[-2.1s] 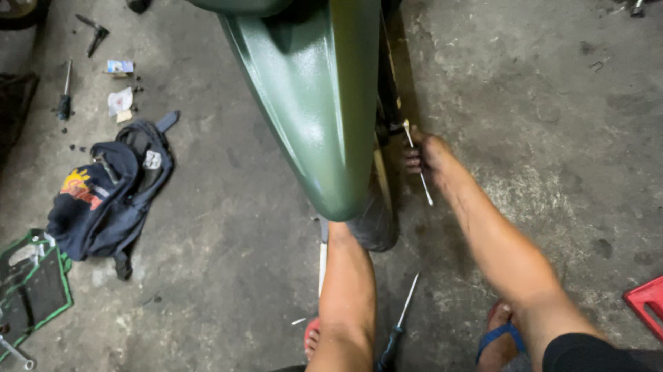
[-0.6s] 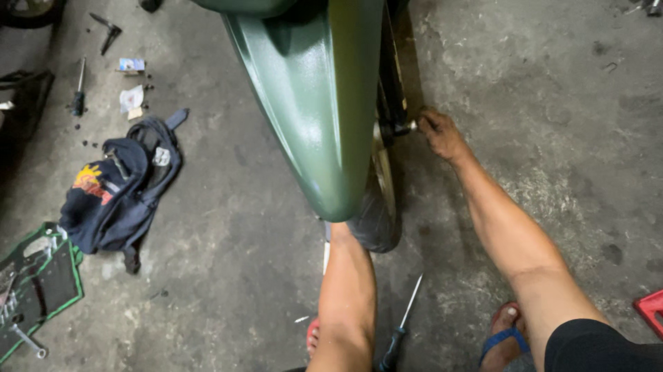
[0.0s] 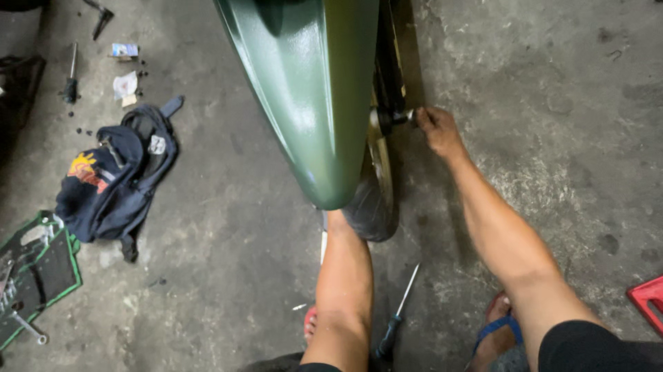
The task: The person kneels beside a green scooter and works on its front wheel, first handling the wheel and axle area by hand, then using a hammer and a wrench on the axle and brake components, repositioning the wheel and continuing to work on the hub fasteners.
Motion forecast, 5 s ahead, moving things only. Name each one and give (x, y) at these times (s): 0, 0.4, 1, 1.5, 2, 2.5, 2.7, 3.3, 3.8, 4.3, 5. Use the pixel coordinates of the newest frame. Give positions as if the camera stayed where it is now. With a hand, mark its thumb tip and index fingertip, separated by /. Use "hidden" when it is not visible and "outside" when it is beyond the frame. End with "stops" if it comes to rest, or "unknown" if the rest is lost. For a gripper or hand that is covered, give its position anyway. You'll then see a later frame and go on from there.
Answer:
silver combination wrench: (423, 118) (412, 138) (419, 108) (427, 137) (443, 76) (410, 108) (412, 139) (399, 142) (418, 168) (476, 120) (389, 111)
scooter front wheel: (371, 186) (374, 182) (371, 184) (375, 195) (379, 198) (380, 164) (372, 151) (370, 137) (340, 128) (331, 140) (340, 114)
left hand: (335, 135)/(340, 125) (338, 126)/(344, 115) (322, 151)/(337, 137) (385, 163)/(359, 148) (390, 164)/(363, 147) (373, 194)/(360, 183) (363, 206)/(351, 191) (339, 194)/(306, 161) (280, 167)/(286, 142) (314, 178)/(305, 148) (350, 166)/(362, 165)
right hand: (416, 105)/(415, 115) (412, 101)/(404, 122) (409, 92)/(405, 111) (426, 111)/(417, 129) (424, 78)/(422, 67) (406, 86)/(402, 81) (414, 130)/(413, 138) (386, 143)/(392, 139) (404, 145)/(402, 141) (464, 130)/(473, 132) (372, 118)/(376, 113)

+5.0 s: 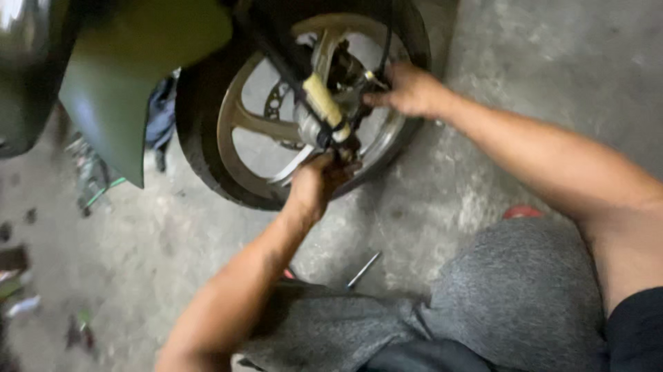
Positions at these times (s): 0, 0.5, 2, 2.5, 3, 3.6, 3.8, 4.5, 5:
silver combination wrench: (394, 91) (367, 131) (365, 169) (366, 183) (361, 197) (357, 160) (364, 141) (453, 167) (451, 138)
scooter front wheel: (306, 103) (306, 103) (306, 103) (306, 103) (306, 103) (306, 103) (306, 103) (314, 120) (326, 151)
left hand: (328, 151)/(344, 150) (338, 176)/(330, 169) (311, 172)/(297, 164) (314, 188)/(300, 175) (314, 198)/(311, 182) (323, 152)/(313, 158) (329, 146)/(319, 158) (248, 157)/(232, 137) (330, 211)/(309, 155)
right hand: (368, 99)/(381, 89) (348, 131)/(345, 130) (344, 168)/(332, 160) (348, 190)/(336, 177) (351, 199)/(338, 192) (343, 164)/(335, 159) (351, 151)/(344, 148) (422, 137)/(426, 126) (415, 112)/(427, 88)

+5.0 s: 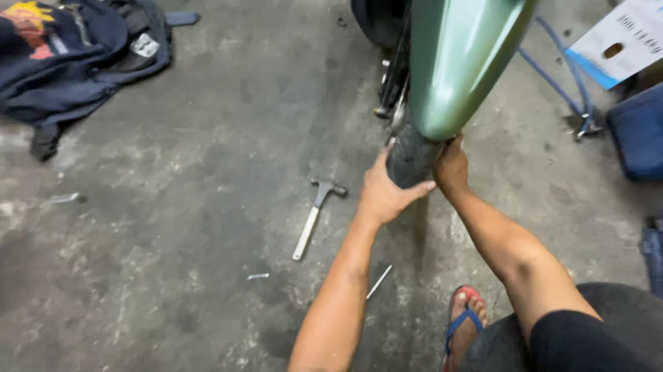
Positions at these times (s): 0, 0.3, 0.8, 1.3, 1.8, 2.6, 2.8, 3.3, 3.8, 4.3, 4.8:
silver combination wrench: (469, 161) (476, 143) (490, 111) (474, 70) (461, 85) (445, 104) (444, 100) (518, 79) (442, 153) (452, 155) hidden
scooter front wheel: (410, 145) (418, 156) (412, 153) (409, 170) (406, 193) (400, 156) (402, 157) (407, 162) (415, 160) (421, 167) (417, 161)
left hand: (431, 186)/(393, 146) (439, 197)/(403, 159) (436, 185)/(407, 154) (433, 194)/(404, 167) (430, 204)/(402, 177) (420, 184)/(397, 156) (424, 184)/(399, 156) (431, 177)/(402, 149) (427, 173)/(404, 158) (456, 173)/(413, 146) (448, 174)/(415, 144)
right hand: (445, 141)/(451, 127) (436, 137)/(435, 141) (469, 115)/(470, 109) (461, 62)/(471, 45) (418, 85)/(422, 88) (438, 93)/(442, 91) (434, 92)/(435, 83) (513, 101)/(518, 93) (433, 132)/(426, 139) (443, 134)/(431, 136) (441, 137)/(439, 132)

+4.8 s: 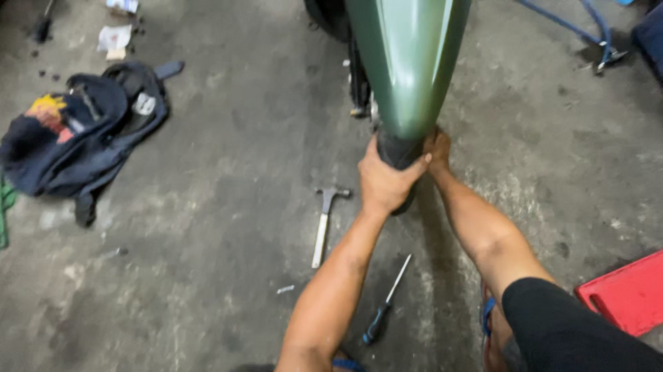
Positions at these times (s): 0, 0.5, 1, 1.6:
scooter front wheel: (398, 150) (406, 142) (403, 137) (402, 135)
left hand: (428, 158)/(391, 134) (436, 167)/(396, 136) (397, 172)/(387, 149) (342, 155)/(341, 159)
right hand: (430, 113)/(428, 108) (429, 113)/(431, 136) (428, 182)/(427, 197) (348, 200)/(343, 174)

